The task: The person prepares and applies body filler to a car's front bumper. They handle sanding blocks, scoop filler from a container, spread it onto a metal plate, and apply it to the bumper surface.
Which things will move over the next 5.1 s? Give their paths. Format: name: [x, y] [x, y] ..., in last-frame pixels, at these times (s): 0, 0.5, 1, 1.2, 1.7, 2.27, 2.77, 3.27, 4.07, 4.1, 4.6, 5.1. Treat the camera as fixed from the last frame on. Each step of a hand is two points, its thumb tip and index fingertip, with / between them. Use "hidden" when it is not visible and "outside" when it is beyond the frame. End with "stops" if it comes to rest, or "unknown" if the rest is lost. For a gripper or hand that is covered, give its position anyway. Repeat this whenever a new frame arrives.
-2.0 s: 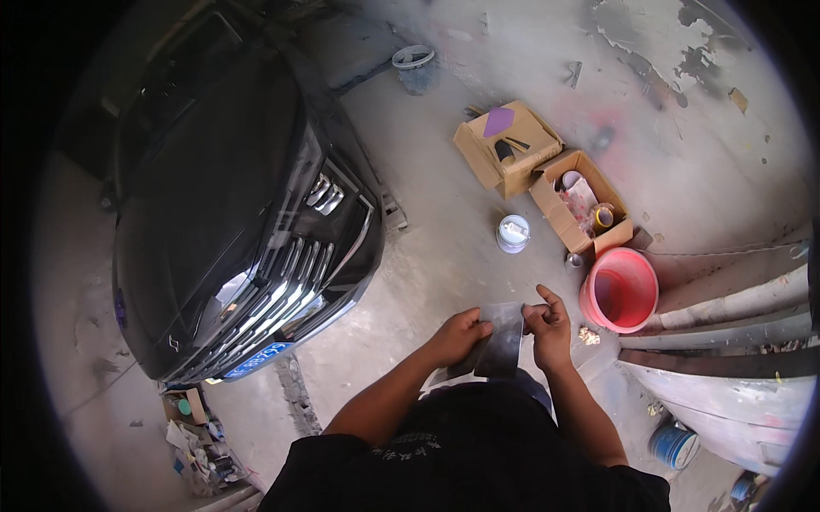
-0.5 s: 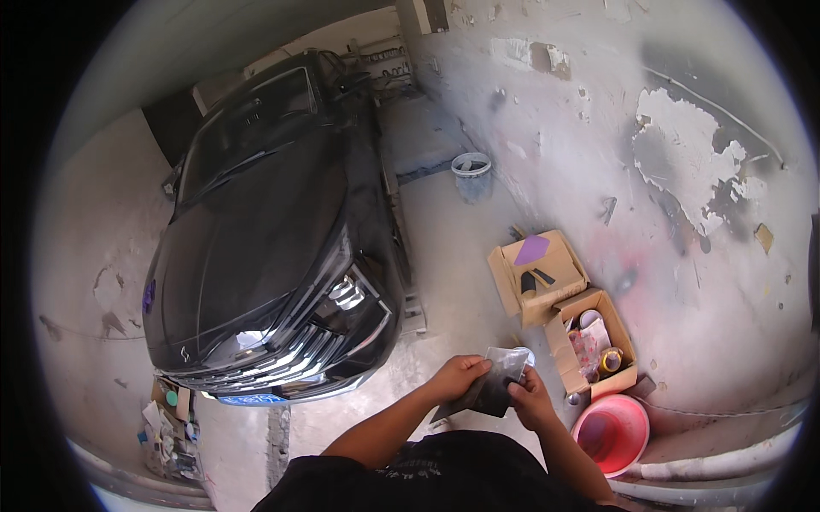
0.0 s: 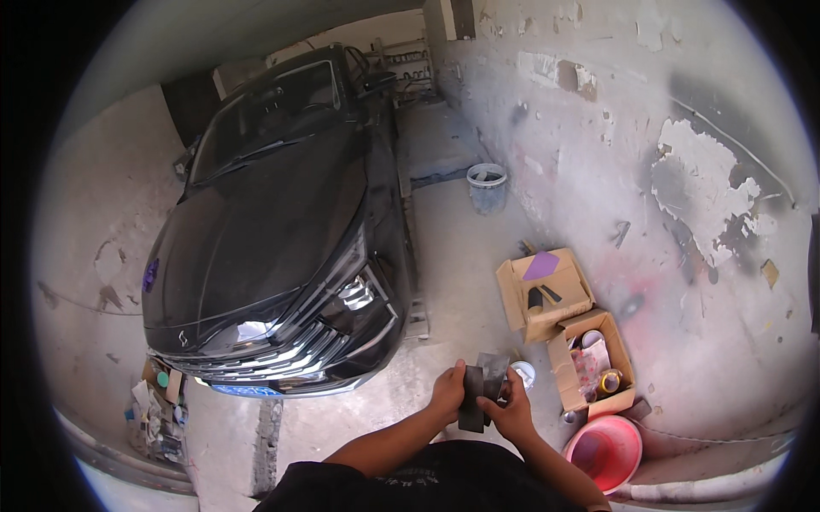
dark steel scraper plate: [473, 398] [519, 414] [507, 432] [508, 432] [503, 417] [438, 413] [399, 410] [345, 422] [478, 360] stops
shiny steel scraper plate: [493, 376] [543, 396] [531, 414] [530, 414] [528, 394] [458, 403] [414, 413] [359, 424] [487, 350] [486, 350] [477, 346] [484, 345]
white hardener tube: [524, 372] [524, 372] [524, 372] [524, 372] [524, 372] [524, 372] [524, 372] [524, 372] [518, 372] [517, 372] [536, 414] [530, 408]
left hand: [460, 361]/[473, 372] [449, 402]/[469, 396] outside outside [471, 395]/[474, 394] [440, 400]/[445, 405] [402, 404]/[399, 411] [349, 413]/[347, 423] [477, 357]/[478, 355] [476, 358]/[477, 356] [467, 355]/[468, 352] [474, 355]/[474, 353]
right hand: [481, 402]/[504, 367] [525, 412]/[537, 394] [516, 431]/[527, 414] [516, 430]/[526, 414] [512, 415]/[522, 392] [507, 463]/[520, 456] [467, 483]/[479, 490] [425, 484]/[428, 479] [520, 385]/[524, 368] [520, 385]/[525, 369] [531, 425]/[547, 417] [532, 389]/[541, 384]

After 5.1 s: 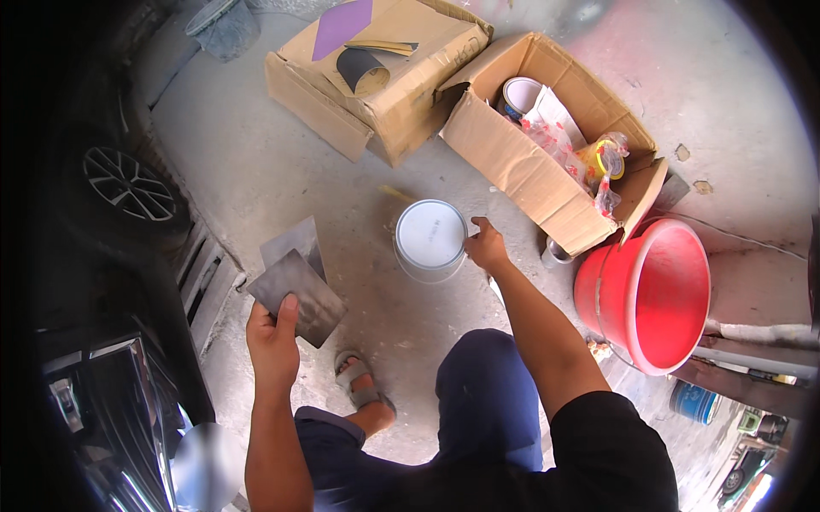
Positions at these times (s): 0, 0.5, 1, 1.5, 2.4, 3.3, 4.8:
dark steel scraper plate: [299, 297] [308, 291] [355, 285] [348, 281] [379, 281] [429, 332] [426, 332]
shiny steel scraper plate: [295, 248] [310, 241] [348, 229] [427, 238] [508, 262] [492, 268] [435, 263]
round white metal can lid: [430, 233] [496, 249] [532, 331] [542, 326] stops
left hand: [290, 299]/[291, 287] [301, 290]/[303, 279] [334, 280]/[338, 268] [333, 274]/[338, 263] [378, 255]/[375, 252] [427, 298]/[410, 285] [427, 297]/[412, 283]
right hand: [466, 240]/[474, 221] [526, 257]/[538, 223] [531, 319]/[532, 306] [446, 257]/[457, 221] [529, 264]/[536, 235] [499, 276]/[499, 248] [440, 276]/[431, 256]

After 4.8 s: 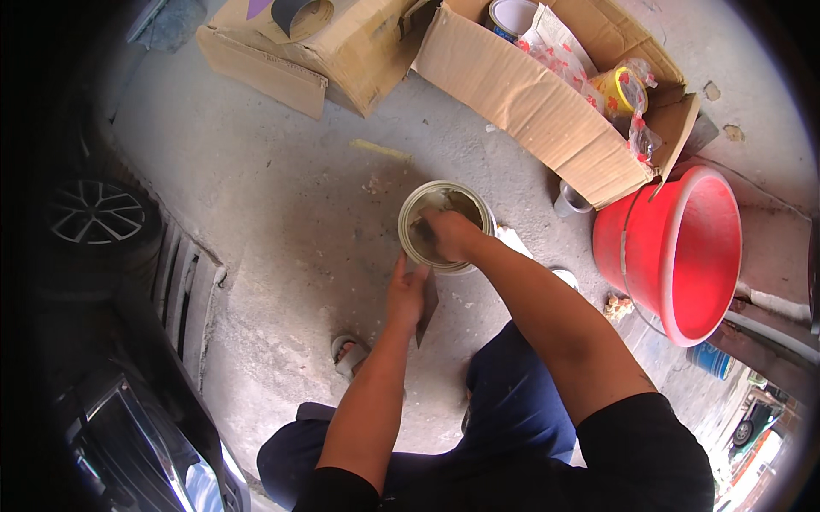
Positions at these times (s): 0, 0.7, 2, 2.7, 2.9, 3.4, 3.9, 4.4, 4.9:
dark steel scraper plate: [427, 307] [425, 309] [418, 308] [411, 299] [390, 309] [369, 289] [440, 334] [409, 358] [390, 350]
shiny steel scraper plate: [429, 224] [424, 227] [418, 229] [471, 230] [479, 231] [516, 236] [588, 317] [544, 362] [483, 317]
left hand: [423, 266]/[404, 250] [420, 267]/[404, 251] [418, 263]/[407, 249] [395, 261]/[391, 253] [378, 258]/[376, 258] [356, 280]/[361, 264] [416, 326]/[434, 264] [387, 340]/[407, 265] [367, 330]/[375, 266]
right hand: [436, 239]/[424, 216] [423, 235]/[420, 216] [427, 241]/[413, 225] [491, 244]/[468, 217] [500, 244]/[482, 217] [533, 253]/[531, 217] [608, 348]/[642, 324] [574, 359]/[603, 404] [561, 330]/[525, 358]

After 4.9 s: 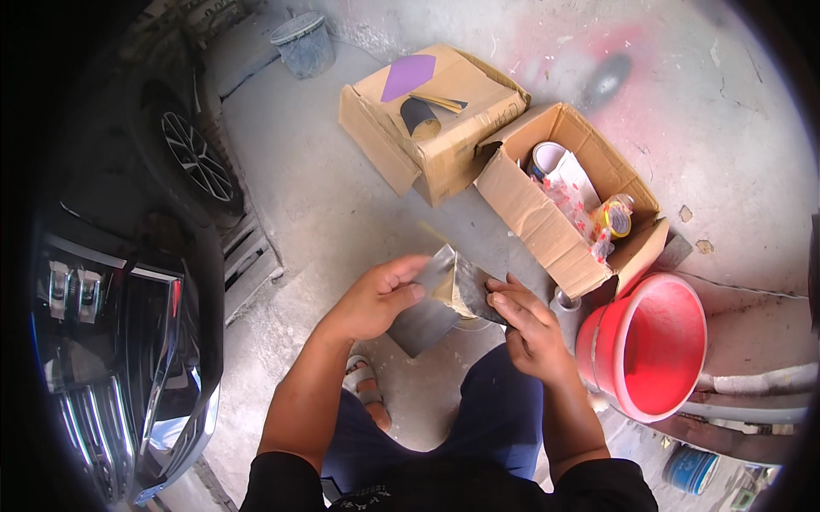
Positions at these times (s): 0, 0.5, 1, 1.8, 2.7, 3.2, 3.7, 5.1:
dark steel scraper plate: [425, 307] [437, 307] [441, 302] [438, 275] [436, 281] [432, 302] [441, 266] [436, 264]
shiny steel scraper plate: [477, 289] [482, 279] [490, 272] [500, 275] [485, 248] [471, 271] [496, 255] [491, 258]
left hand: [420, 289]/[434, 264] [426, 292]/[438, 267] [426, 287]/[443, 260] [420, 264]/[427, 232] [435, 284]/[443, 255] [416, 291]/[438, 262] [426, 269]/[424, 236] [419, 262]/[414, 233]
right hand: [516, 321]/[490, 298] [510, 304]/[492, 280] [519, 299]/[504, 271] [512, 279]/[518, 247] [513, 257]/[527, 208] [513, 301]/[482, 279] [500, 295]/[527, 247] [505, 290]/[528, 248]

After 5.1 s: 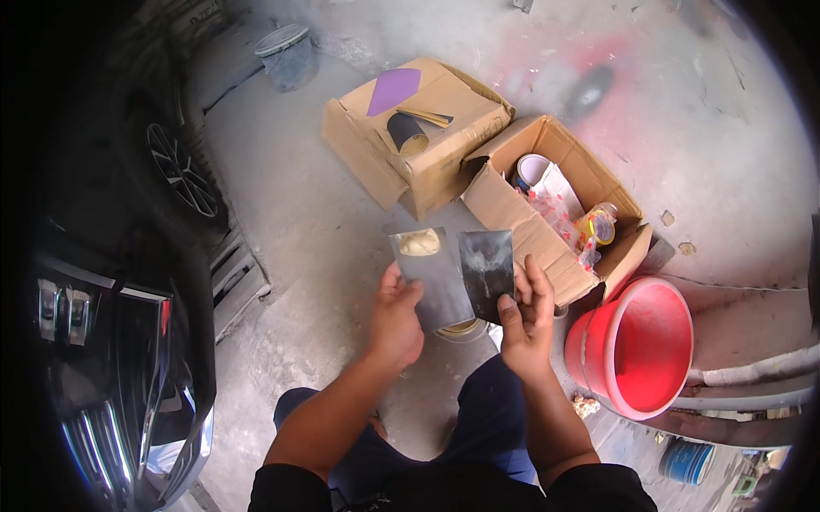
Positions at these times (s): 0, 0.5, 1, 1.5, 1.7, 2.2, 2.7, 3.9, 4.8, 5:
dark steel scraper plate: [433, 280] [433, 281] [430, 281] [462, 326] [457, 323] [423, 313] [409, 310] [342, 319] [352, 327] [355, 325]
shiny steel scraper plate: [487, 273] [507, 311] [507, 295] [464, 265] [462, 264] [442, 285] [426, 279] [354, 278] [365, 289] [367, 286]
round white metal can lid: [538, 378] [538, 378] [538, 378] [538, 378] [538, 378] [538, 378] [536, 375] [460, 303] stops
left hand: [417, 279]/[410, 250] [420, 280]/[424, 250] [419, 287]/[423, 254] [449, 324]/[459, 296] [442, 322]/[453, 296] [414, 309]/[421, 285] [398, 308]/[403, 284] [326, 323]/[327, 292] [335, 328]/[336, 299] [342, 327]/[344, 299]
right hand: [502, 304]/[523, 262] [510, 316]/[519, 278] [516, 291]/[528, 265] [497, 286]/[505, 266] [525, 324]/[530, 307] [532, 411]/[544, 411] [541, 397]/[563, 391] [454, 336]/[442, 322] [497, 338]/[502, 319] [505, 329]/[515, 311]

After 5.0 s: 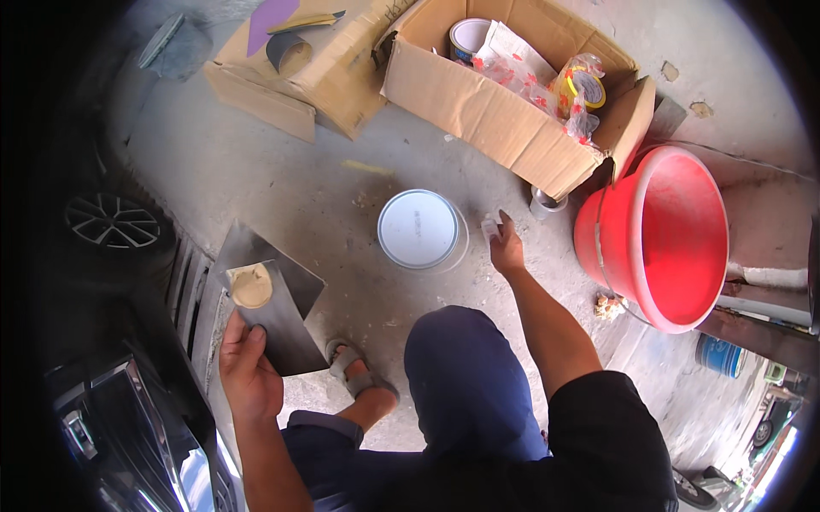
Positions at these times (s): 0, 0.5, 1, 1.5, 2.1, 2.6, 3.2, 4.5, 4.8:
dark steel scraper plate: [277, 320] [414, 270] [413, 266] [412, 256] [414, 258] [413, 258] [414, 258] [421, 267] [423, 267]
shiny steel scraper plate: [272, 266] [404, 226] [418, 222] [409, 224] stops
white hardener tube: [491, 230] [521, 243] [459, 254] [446, 285] [440, 290] [436, 284] [436, 278] [445, 278] [454, 276]
left hand: [260, 332]/[254, 293] [401, 269]/[403, 248] [404, 270]/[393, 257] [423, 277]/[421, 266] [424, 274]/[421, 270] [425, 270]/[420, 269] [426, 268]/[419, 267] [411, 270]/[400, 271] [413, 271]/[411, 271]
right hand: [495, 237]/[501, 213] [521, 234]/[542, 196] [458, 242]/[471, 201] [439, 268]/[441, 234] [436, 270]/[435, 238] [434, 263]/[433, 235] [433, 259]/[431, 234] [441, 259]/[445, 230] [452, 254]/[460, 226]

